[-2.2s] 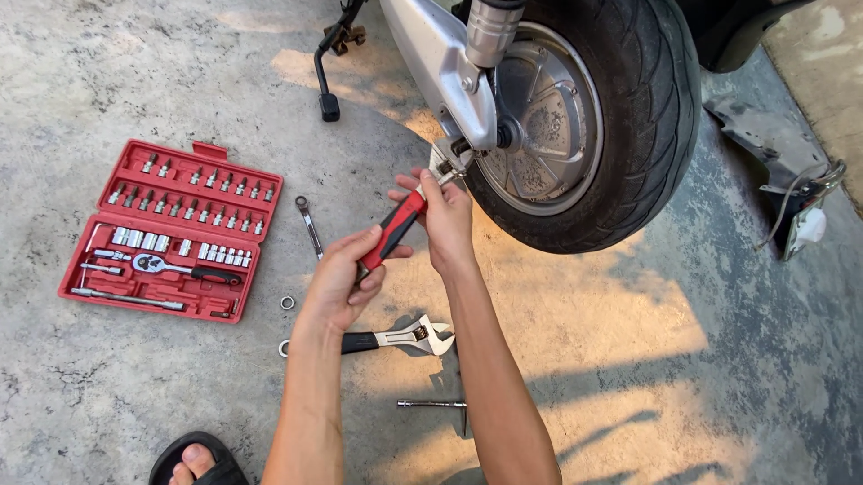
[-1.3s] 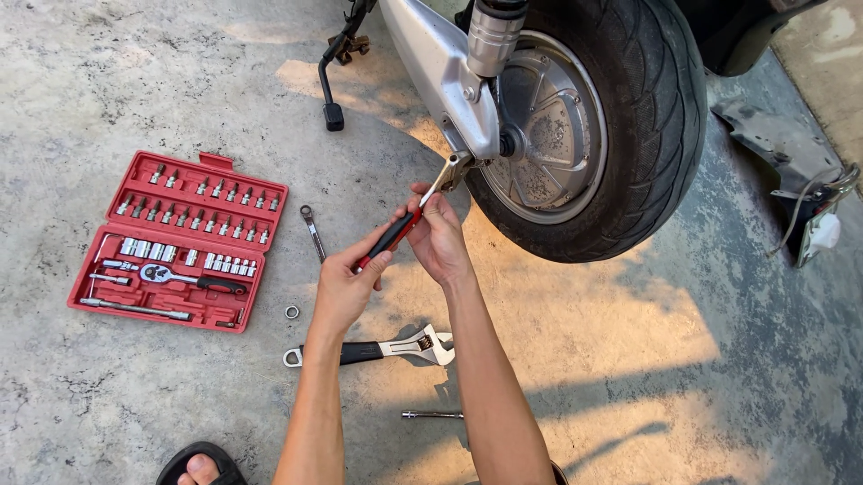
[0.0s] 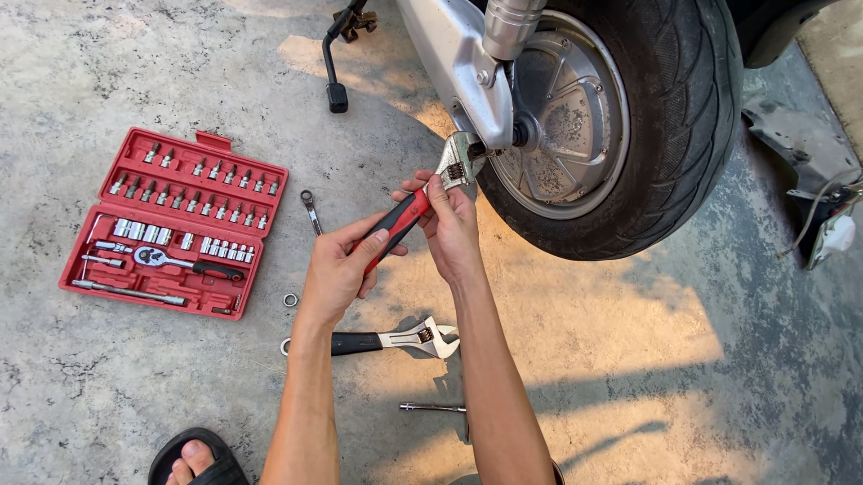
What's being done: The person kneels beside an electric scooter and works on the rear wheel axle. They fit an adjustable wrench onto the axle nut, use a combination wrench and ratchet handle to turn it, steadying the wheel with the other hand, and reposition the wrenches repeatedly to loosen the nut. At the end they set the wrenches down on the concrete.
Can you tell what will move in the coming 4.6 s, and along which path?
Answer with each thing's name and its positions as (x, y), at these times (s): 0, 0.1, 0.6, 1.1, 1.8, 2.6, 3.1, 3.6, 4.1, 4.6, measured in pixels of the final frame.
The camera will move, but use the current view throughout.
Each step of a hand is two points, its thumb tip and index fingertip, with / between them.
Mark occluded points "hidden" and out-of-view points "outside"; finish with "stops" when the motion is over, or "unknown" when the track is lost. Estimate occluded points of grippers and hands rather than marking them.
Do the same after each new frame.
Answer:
red-handled adjustable wrench: (415, 206) (414, 206) (421, 211) (388, 251) (423, 330) (407, 219) (412, 217) (417, 208) (419, 218) (403, 214)
left hand: (384, 233)/(394, 211) (389, 233)/(398, 213) (380, 225)/(408, 227) (402, 187)/(396, 169) (500, 157)/(491, 145) (392, 249)/(396, 247) (398, 246)/(404, 232) (400, 236)/(402, 238) (392, 230)/(410, 240) (378, 239)/(395, 237)
right hand: (438, 177)/(415, 177) (440, 177)/(418, 176) (449, 174)/(425, 168) (396, 227)/(386, 224) (439, 309)/(424, 303) (426, 185)/(408, 184) (438, 183)/(419, 183) (447, 178)/(428, 176) (437, 175)/(422, 176) (424, 182)/(403, 182)

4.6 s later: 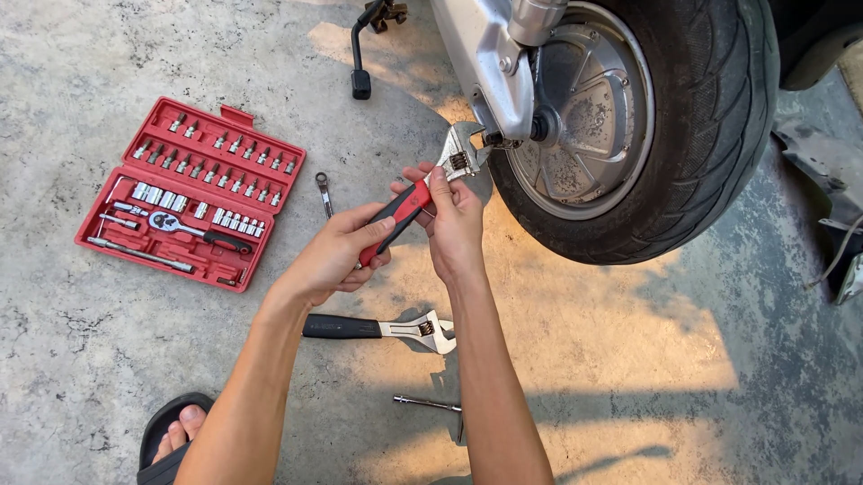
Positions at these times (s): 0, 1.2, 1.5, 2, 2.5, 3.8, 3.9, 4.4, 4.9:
red-handled adjustable wrench: (415, 198) (420, 192) (425, 193) (414, 201) (424, 192) (422, 190) (424, 193) (424, 201) (427, 306)
left hand: (388, 219)/(405, 219) (396, 210)/(408, 215) (400, 208)/(413, 213) (391, 220)/(404, 225) (403, 210)/(412, 215) (401, 210)/(409, 219) (405, 214)/(414, 219) (390, 211)/(415, 229) (488, 168)/(481, 134)
right hand: (439, 169)/(419, 169) (451, 166)/(430, 163) (458, 166)/(435, 163) (442, 175)/(418, 172) (456, 168)/(431, 160) (453, 171)/(432, 160) (457, 173)/(435, 162) (455, 172)/(434, 173) (446, 283)/(436, 276)

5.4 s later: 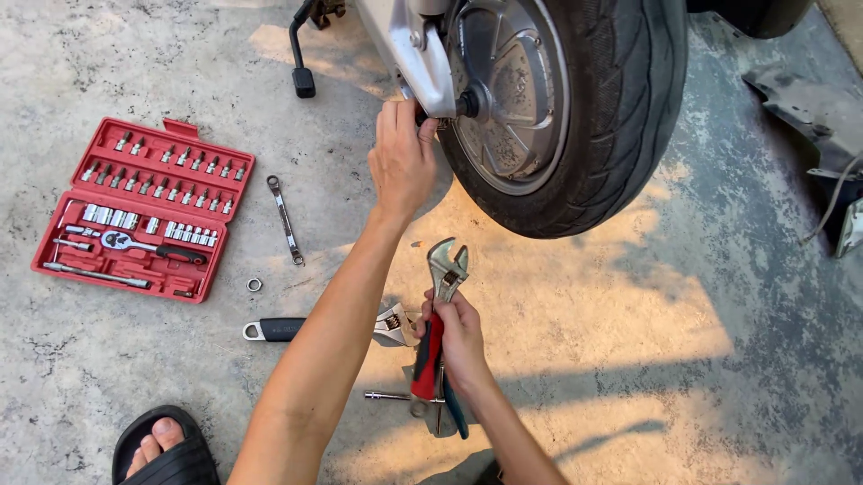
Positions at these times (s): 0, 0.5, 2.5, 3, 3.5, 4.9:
red-handled adjustable wrench: (434, 327) (636, 439) hidden hidden (608, 345) (691, 329)
left hand: (435, 122)/(420, 104) (451, 129)/(432, 107) (437, 134)/(422, 122) (420, 131)/(409, 121) (405, 139)/(390, 134) (407, 142)/(396, 133)
right hand: (446, 298)/(434, 294) (609, 438)/(600, 435) unknown

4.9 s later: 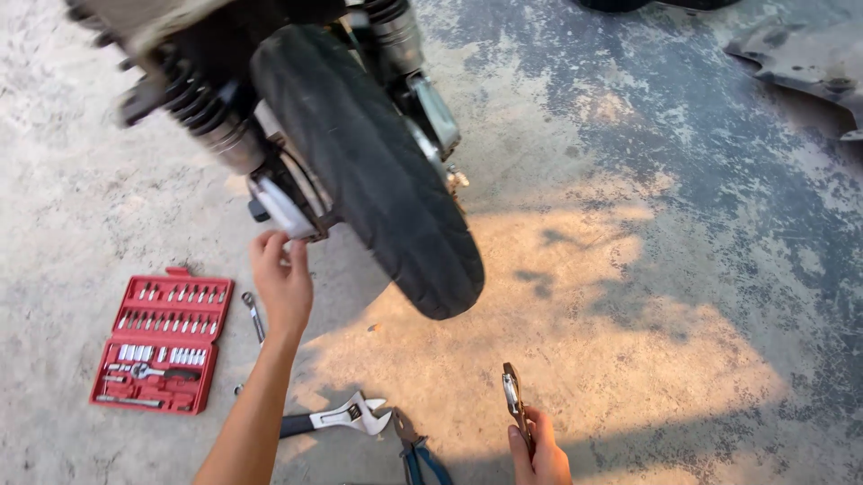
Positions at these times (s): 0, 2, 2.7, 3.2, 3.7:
red-handled adjustable wrench: (520, 420) (437, 291) stops
black-handled adjustable wrench: (314, 422) (325, 477) (669, 484) (755, 198) (653, 212)
left hand: (301, 242)/(292, 236) outside outside unknown
right hand: (517, 431)/(528, 413) outside (804, 31)/(643, 164) outside/(629, 30) (609, 55)/(561, 75)

